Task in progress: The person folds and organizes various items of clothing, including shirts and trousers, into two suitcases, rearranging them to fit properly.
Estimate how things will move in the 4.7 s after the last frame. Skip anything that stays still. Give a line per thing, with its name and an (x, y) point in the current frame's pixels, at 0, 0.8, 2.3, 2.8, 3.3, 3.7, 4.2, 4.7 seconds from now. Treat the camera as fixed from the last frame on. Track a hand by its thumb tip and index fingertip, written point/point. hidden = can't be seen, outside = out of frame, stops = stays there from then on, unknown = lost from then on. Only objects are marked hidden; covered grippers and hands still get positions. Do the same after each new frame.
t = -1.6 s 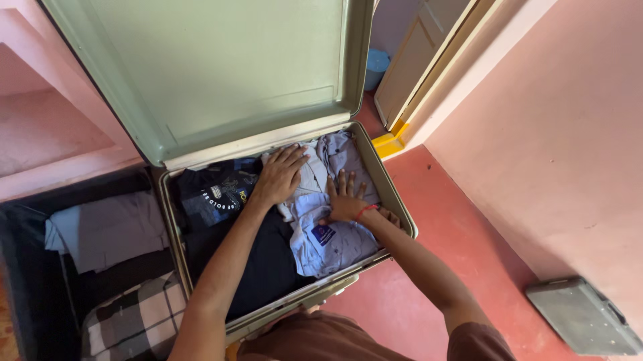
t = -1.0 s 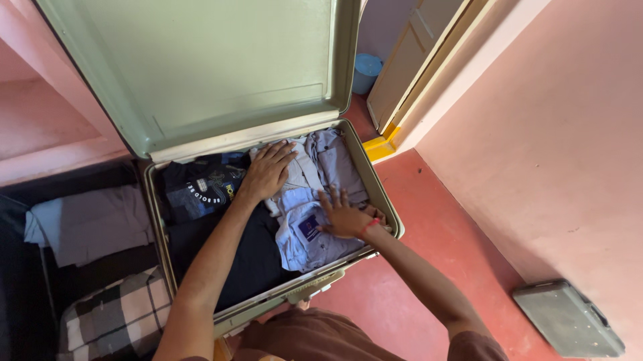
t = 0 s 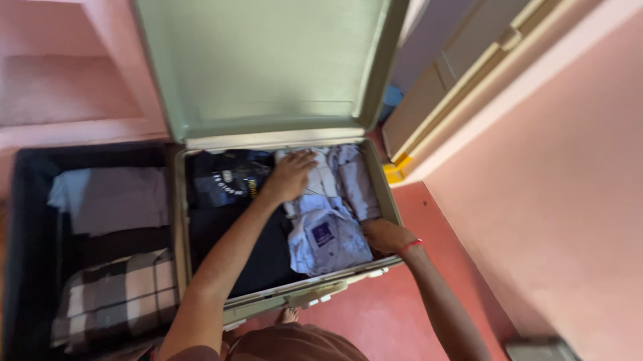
light blue-grey trousers: (111, 200) (111, 200) (136, 192) (148, 193) (137, 187) (111, 171) (210, 171) (267, 144)
left hand: (305, 176)/(315, 161) (231, 206)/(217, 187) (105, 202)/(60, 196) (104, 188)/(69, 186) (97, 183)/(77, 182) (75, 163)/(45, 162) (115, 149)/(94, 159) (174, 129)/(155, 110)
right hand: (365, 239)/(361, 236) (206, 175)/(200, 158) (198, 173)/(191, 158) (196, 172)/(191, 158) (198, 171)/(193, 158) (200, 172)/(194, 158) (211, 173)/(204, 159) (243, 144)/(244, 126)

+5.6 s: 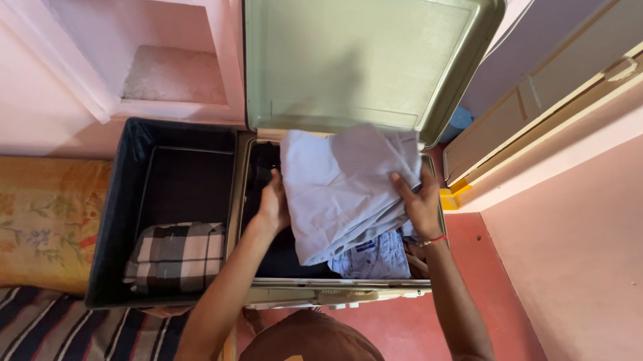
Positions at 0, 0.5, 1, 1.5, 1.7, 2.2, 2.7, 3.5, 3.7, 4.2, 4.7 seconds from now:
light blue-grey trousers: (347, 191) (338, 203) (332, 204) (331, 205) (331, 209) (333, 209) (328, 206) (294, 214) (286, 214) (301, 208) (312, 202)
left hand: (277, 170)/(307, 172) (299, 198)/(295, 171) (357, 206)/(354, 178) (381, 215)/(382, 208) (381, 244)/(383, 231) (381, 251)/(382, 237) (375, 231)/(369, 227) (169, 242)/(177, 221) (161, 240)/(176, 218) (198, 204)/(205, 185) (214, 175)/(227, 154)
right hand: (395, 180)/(401, 171) (392, 200)/(390, 191) (383, 201)/(377, 196) (385, 209)/(380, 195) (384, 211)/(378, 196) (384, 212)/(380, 199) (377, 213)/(376, 194) (377, 209)/(379, 196) (373, 193)/(383, 168) (225, 236)/(234, 182) (228, 195)/(240, 159)

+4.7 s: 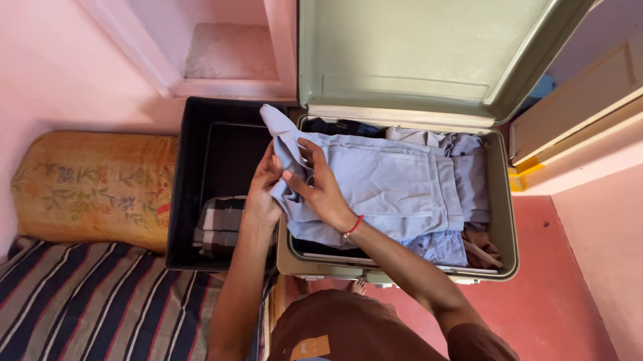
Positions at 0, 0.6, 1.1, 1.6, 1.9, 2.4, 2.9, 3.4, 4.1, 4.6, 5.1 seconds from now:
light blue-grey trousers: (370, 186) (342, 190) (339, 187) (346, 188) (368, 186) (365, 191) (357, 191) (371, 148) (397, 195) (397, 194) (392, 195)
left hand: (274, 156)/(285, 135) (248, 175)/(258, 153) (235, 177)/(249, 153) (249, 185)/(249, 166) (330, 193)/(329, 166) (312, 183)/(301, 159) (270, 184)/(274, 183) (340, 94)/(356, 89) (296, 169)/(286, 145) (362, 188)/(353, 158) (379, 187)/(371, 158)
right hand: (286, 176)/(298, 140) (442, 168)/(459, 145) (380, 184)/(391, 164) (379, 183)/(394, 156) (332, 189)/(333, 158) (399, 180)/(417, 155) (404, 181)/(426, 158) (339, 209)/(334, 193) (444, 258)/(439, 237) (392, 189)/(401, 163) (386, 192)/(391, 167)

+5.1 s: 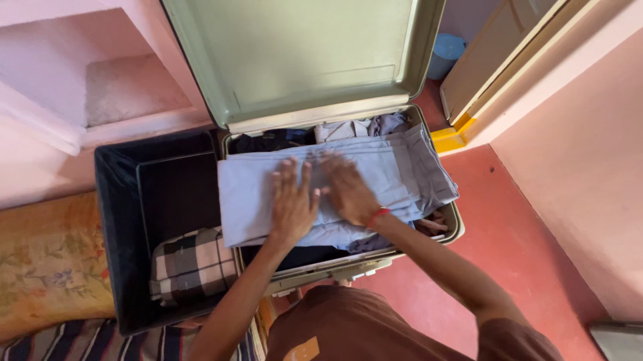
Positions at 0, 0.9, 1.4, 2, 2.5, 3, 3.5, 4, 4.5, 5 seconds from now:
left hand: (320, 189)/(304, 161) (301, 198)/(296, 182) (290, 174)/(288, 165) (249, 171)/(244, 148) (319, 161)/(317, 153) (317, 188)/(326, 167) (347, 166)/(350, 151) (305, 120)/(322, 135) (299, 149)/(293, 145) (275, 167)/(268, 155)
right hand: (328, 192)/(327, 165) (392, 185)/(406, 177) (292, 208)/(282, 193) (307, 217)/(299, 191) (328, 230)/(323, 225) (300, 244)/(305, 207) (393, 195)/(413, 190) (332, 197)/(338, 181) (334, 220)/(331, 198) (321, 213)/(311, 191)

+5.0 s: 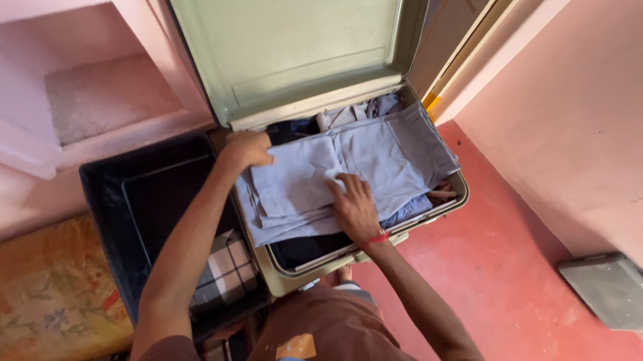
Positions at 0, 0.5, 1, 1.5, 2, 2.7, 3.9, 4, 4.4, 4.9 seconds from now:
light blue-grey trousers: (345, 175) (346, 175) (341, 176) (341, 178) (333, 181) (329, 180) (289, 190) (290, 191) (292, 191) (295, 188)
left hand: (279, 165)/(269, 155) (294, 151)/(281, 144) (322, 151)/(315, 144) (349, 149)/(346, 140) (409, 136)/(405, 134) (368, 121)/(367, 119) (331, 132)/(323, 128) (329, 132)/(321, 130) (325, 144)/(307, 142) (316, 138)/(304, 125)
right hand: (341, 200)/(330, 180) (343, 211)/(337, 192) (340, 210)/(338, 205) (434, 175)/(452, 159) (410, 183)/(412, 181) (399, 172)/(405, 158) (356, 210)/(367, 219) (356, 210)/(368, 220) (355, 205)/(364, 194) (363, 202)/(371, 193)

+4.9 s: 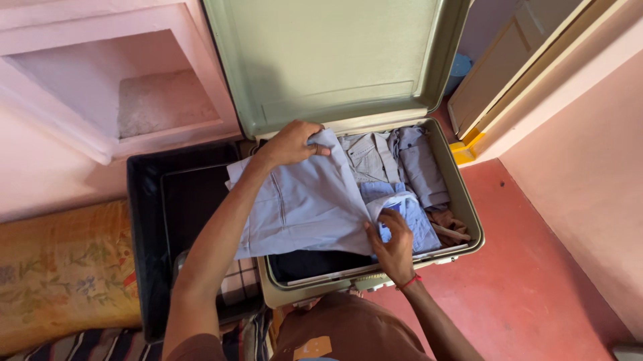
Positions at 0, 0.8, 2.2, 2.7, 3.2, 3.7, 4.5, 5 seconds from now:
light blue-grey trousers: (301, 201) (307, 197) (376, 184) (337, 180) (341, 189) (343, 191) (333, 186) (234, 182)
left hand: (328, 156)/(319, 141) (295, 170)/(296, 144) (368, 183)/(357, 159) (371, 203)/(351, 168) (367, 170)/(373, 155) (359, 161)/(365, 147) (322, 191)/(296, 165) (197, 187)/(212, 167)
right hand: (366, 224)/(376, 216) (339, 206)/(333, 188) (395, 177)/(388, 162) (323, 182)/(317, 163) (309, 203)/(309, 176) (332, 236)/(332, 211) (339, 192)/(348, 156) (262, 192)/(244, 144)

